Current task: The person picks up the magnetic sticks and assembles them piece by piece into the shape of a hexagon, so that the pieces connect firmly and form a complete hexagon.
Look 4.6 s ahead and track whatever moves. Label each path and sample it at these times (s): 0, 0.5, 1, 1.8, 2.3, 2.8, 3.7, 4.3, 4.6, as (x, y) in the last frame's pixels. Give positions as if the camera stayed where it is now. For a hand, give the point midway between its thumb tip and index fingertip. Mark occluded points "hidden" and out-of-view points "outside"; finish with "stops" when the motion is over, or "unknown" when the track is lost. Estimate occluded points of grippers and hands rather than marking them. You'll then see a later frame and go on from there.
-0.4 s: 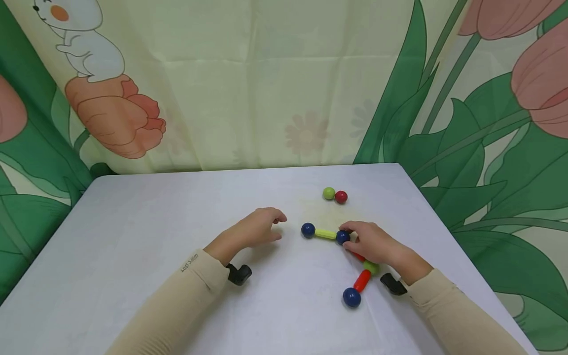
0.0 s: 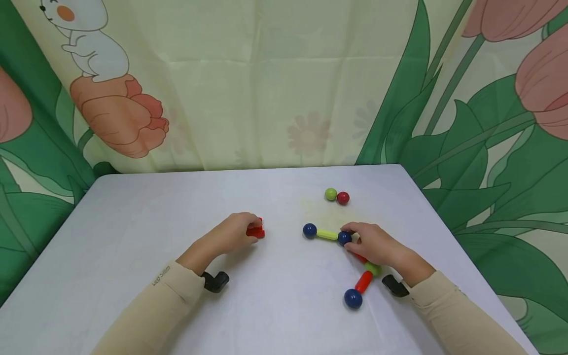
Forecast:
magnetic stick and ball assembly: (360, 258) (360, 259) (362, 261) (363, 261) (362, 261) (362, 264) (363, 270) stops
blue magnetic ball: (310, 231) (310, 231) (310, 231) (310, 231) (310, 231) (315, 232) (322, 234) stops
red magnetic stick: (257, 234) (257, 237) (270, 240) (295, 232) (297, 234) (300, 230) (306, 231) stops
left hand: (261, 235) (256, 242) (270, 244) (296, 237) (298, 236) (301, 232) stops

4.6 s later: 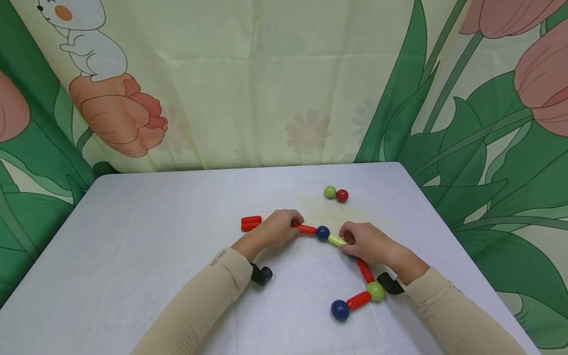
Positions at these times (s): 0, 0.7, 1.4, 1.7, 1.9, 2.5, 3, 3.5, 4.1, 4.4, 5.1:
magnetic stick and ball assembly: (364, 268) (372, 272) (379, 277) stops
blue magnetic ball: (323, 233) (335, 233) (346, 235) (346, 235) (346, 235) (346, 235) (341, 235) stops
red magnetic stick: (307, 229) (319, 225) (331, 225) (331, 225) (331, 225) (331, 225) (325, 227) (321, 230) stops
green magnetic ball: (330, 191) (330, 191) (330, 191) (331, 192) (330, 196) (313, 211) (300, 224) (300, 225) stops
left hand: (304, 229) (304, 213) (328, 191) (337, 192) (337, 196) (319, 210) (307, 223) (307, 224) (309, 224) (309, 225) (307, 228)
right hand: (344, 246) (355, 249) (364, 251) (365, 252) (365, 252) (364, 252) (359, 251) stops

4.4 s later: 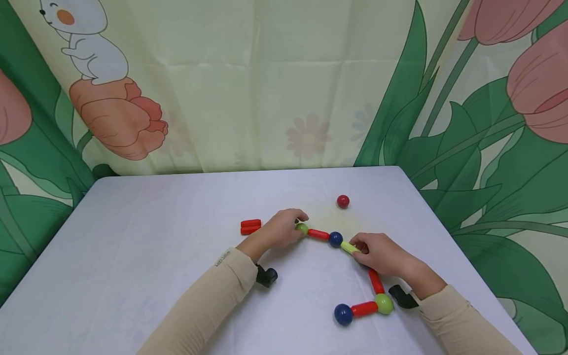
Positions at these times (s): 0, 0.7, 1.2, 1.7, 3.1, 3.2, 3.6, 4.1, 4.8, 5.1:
blue magnetic ball: (335, 239) (337, 238) (337, 238) (337, 238) (337, 238) (337, 238) (337, 238) (342, 241) (354, 244) (356, 243)
red magnetic stick: (319, 235) (320, 235) (320, 237) (320, 237) (320, 237) (320, 237) (320, 237) (325, 238) (337, 241) (338, 240)
green magnetic ball: (302, 230) (303, 231) (302, 235) (302, 235) (302, 235) (302, 235) (302, 235) (307, 233) (319, 236) (320, 235)
red magnetic stick: (249, 231) (249, 231) (249, 231) (249, 231) (282, 237) (284, 236) (286, 236) (292, 233) (303, 236) (305, 235)
left hand: (309, 228) (307, 231) (305, 233) (262, 225) (284, 238) (285, 238) (289, 238) (294, 235) (305, 237) (306, 235)

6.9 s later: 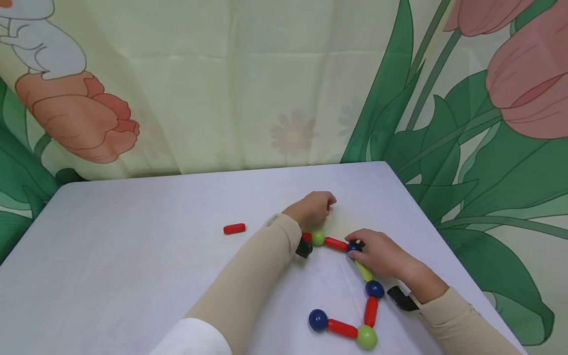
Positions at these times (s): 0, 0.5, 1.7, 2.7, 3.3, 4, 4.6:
red magnetic ball: (328, 205) (311, 202) (277, 237) (280, 238) stops
left hand: (336, 208) (319, 205) (286, 238) (290, 241) (289, 242) (242, 230) (243, 234)

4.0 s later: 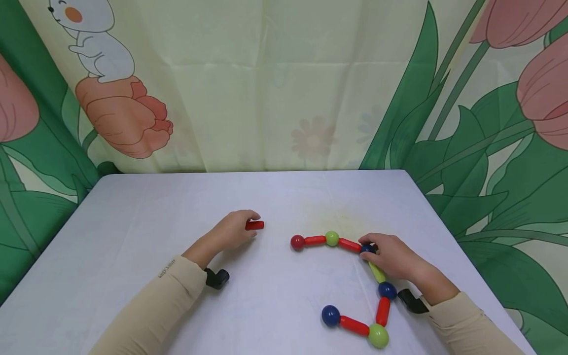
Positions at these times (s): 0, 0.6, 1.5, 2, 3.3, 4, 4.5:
red magnetic stick: (255, 225) (259, 230) (269, 242) (284, 250) (293, 261) (296, 260) (291, 265)
left hand: (261, 228) (261, 232) (275, 245) (290, 253) (300, 265) (303, 264) (301, 252)

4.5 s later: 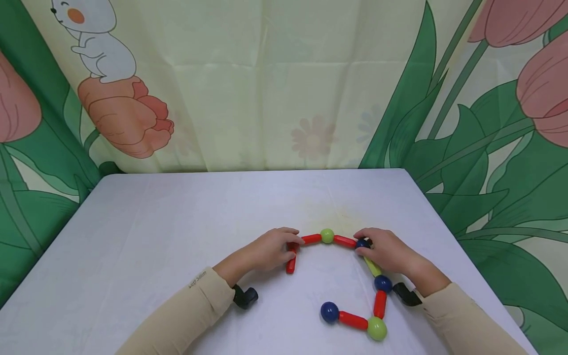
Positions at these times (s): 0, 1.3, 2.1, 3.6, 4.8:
magnetic stick and ball assembly: (382, 284) (366, 269) (354, 257) (348, 253) (339, 251)
blue magnetic ball: (363, 246) (343, 236) (334, 227) (329, 223) (323, 221)
red magnetic stick: (345, 242) (327, 234) (317, 226) (313, 225) (307, 223)
green magnetic ball: (328, 236) (309, 231) (300, 224) (297, 226) (290, 224)
red magnetic stick: (311, 239) (295, 238) (292, 234) (291, 237) (286, 235)
red magnetic ball: (294, 244) (280, 246) (282, 248) stops
left hand: (301, 250) (286, 252) (288, 253) stops
right hand: (358, 247) (362, 262) (352, 251) (346, 247) (334, 249)

